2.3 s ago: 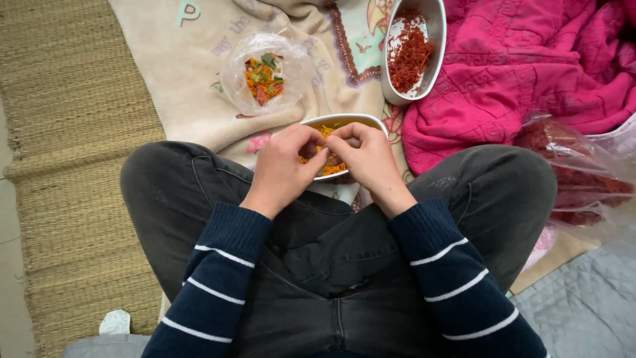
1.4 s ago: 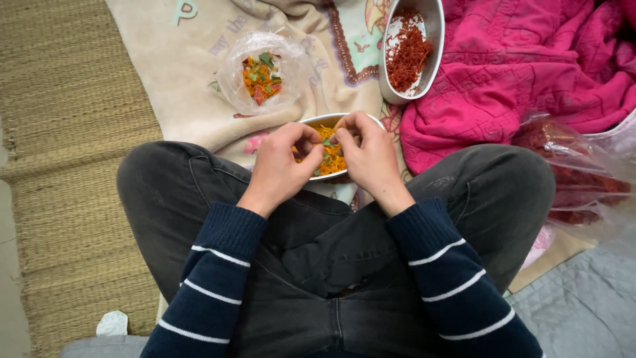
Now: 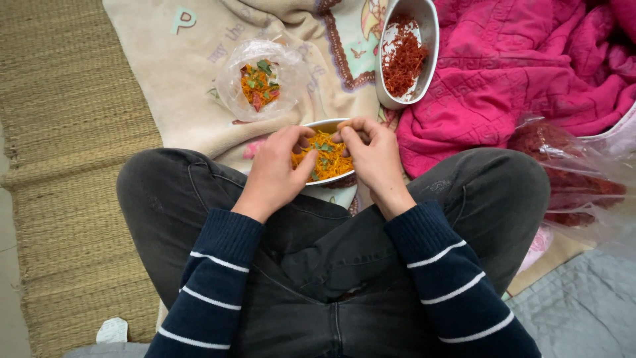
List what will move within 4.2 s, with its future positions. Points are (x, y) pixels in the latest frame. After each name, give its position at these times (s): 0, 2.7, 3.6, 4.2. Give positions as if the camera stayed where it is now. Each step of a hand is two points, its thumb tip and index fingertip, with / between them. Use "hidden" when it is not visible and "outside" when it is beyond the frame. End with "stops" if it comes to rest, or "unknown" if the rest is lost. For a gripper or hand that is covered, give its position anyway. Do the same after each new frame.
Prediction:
small clear plastic bag of orange shreds and herbs: (260, 82) (260, 82) (270, 105) (256, 108)
left hand: (314, 154)/(312, 136) (333, 151)/(332, 132) (259, 111)/(215, 83) (227, 89)/(206, 75)
right hand: (344, 129)/(339, 127) outside (276, 118)/(266, 102) (239, 113)/(238, 104)

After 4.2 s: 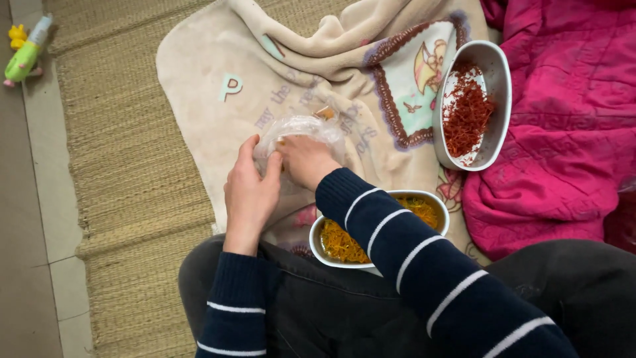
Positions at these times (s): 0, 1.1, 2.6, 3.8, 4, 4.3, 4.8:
small clear plastic bag of orange shreds and herbs: (300, 145) (312, 151) (316, 151) (310, 149) stops
clump of orange shredded food: hidden (310, 156) (330, 174) (369, 223) (369, 223) (367, 231) (373, 220)
left hand: (278, 157)/(256, 139) (296, 168)/(277, 149) (296, 156)/(270, 126) (369, 247)/(365, 238) (366, 244)/(363, 238) (360, 238)/(357, 237) (355, 236)/(355, 237)
right hand: (286, 159)/(284, 150) (325, 161)/(319, 148) (337, 161)/(325, 162) (383, 214)/(373, 207) (382, 216)/(374, 208) (382, 221)/(373, 211) (386, 222)/(379, 209)

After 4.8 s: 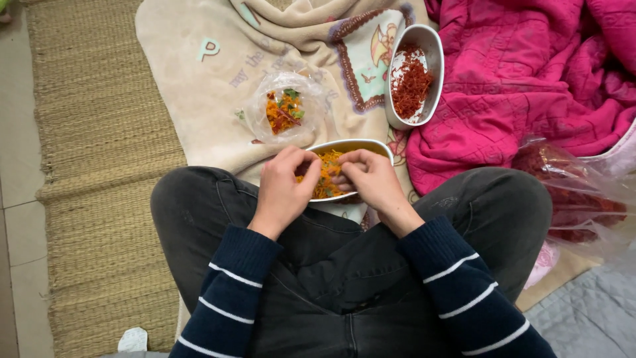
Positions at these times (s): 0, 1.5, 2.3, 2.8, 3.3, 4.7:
clump of orange shredded food: (335, 167) (356, 150) (351, 150) (349, 149) (349, 151) (335, 162)
right hand: (345, 167)/(340, 159) (367, 147)/(360, 142) (362, 146)/(354, 142) (361, 147)/(353, 143) (362, 149)/(353, 143) (339, 167)/(338, 152)

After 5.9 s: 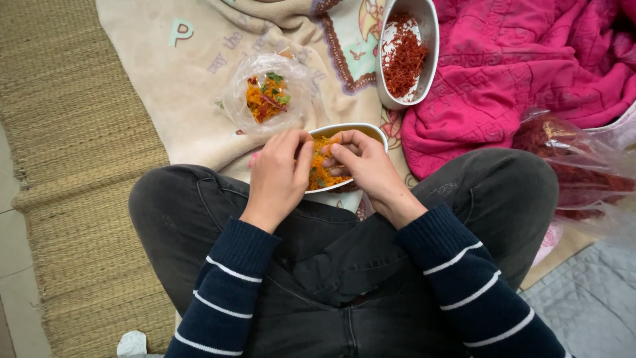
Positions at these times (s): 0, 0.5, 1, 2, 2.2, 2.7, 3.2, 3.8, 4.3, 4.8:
left hand: (310, 143)/(311, 146) (324, 158)/(319, 156) (308, 147)/(308, 150) (315, 153)/(316, 155) (313, 151)/(313, 153) (315, 156)/(314, 158) (310, 150)/(310, 153) (302, 147)/(304, 154) (303, 149)/(307, 145) (314, 153)/(314, 149)

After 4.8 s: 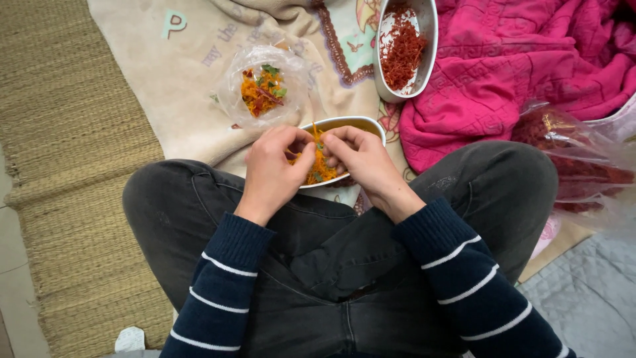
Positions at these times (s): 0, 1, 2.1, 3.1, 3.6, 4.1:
clump of orange shredded food: (318, 141) (314, 148) (323, 146) (323, 146) (328, 151) (326, 151)
left hand: (312, 147)/(311, 144) (311, 153)/(310, 151) (297, 152)/(290, 152) (303, 158)/(310, 156) (300, 150)/(300, 149) (318, 157)/(321, 146)
right hand: (327, 139)/(324, 142) (320, 151)/(322, 152) (327, 144)/(323, 152) (329, 146)/(334, 148) (367, 107)/(333, 123) (359, 108)/(334, 119)

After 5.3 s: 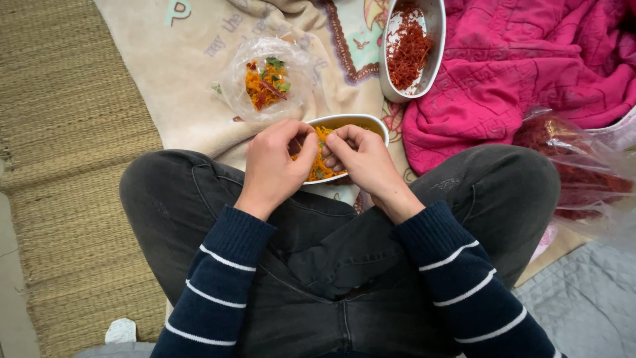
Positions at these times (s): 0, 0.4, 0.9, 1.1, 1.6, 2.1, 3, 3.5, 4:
clump of orange shredded food: (322, 138) (322, 134) (331, 139) (330, 134) (327, 137) (327, 140) (338, 135) (326, 135) (325, 142)
left hand: (315, 136)/(312, 140) (316, 140)/(317, 139) (298, 128)/(297, 132) (299, 134)/(298, 141) (316, 145)/(313, 148) (305, 135)/(306, 135) (305, 138)/(306, 142) (316, 143)/(315, 133) (305, 134)/(307, 135)
right hand: (329, 137)/(326, 143) (327, 138)/(325, 143) (337, 135)/(331, 145) (339, 133)/(333, 140) (337, 133)/(331, 141) (335, 136)/(329, 146) (348, 129)/(337, 138) (330, 140)/(327, 141) (333, 139)/(323, 145)

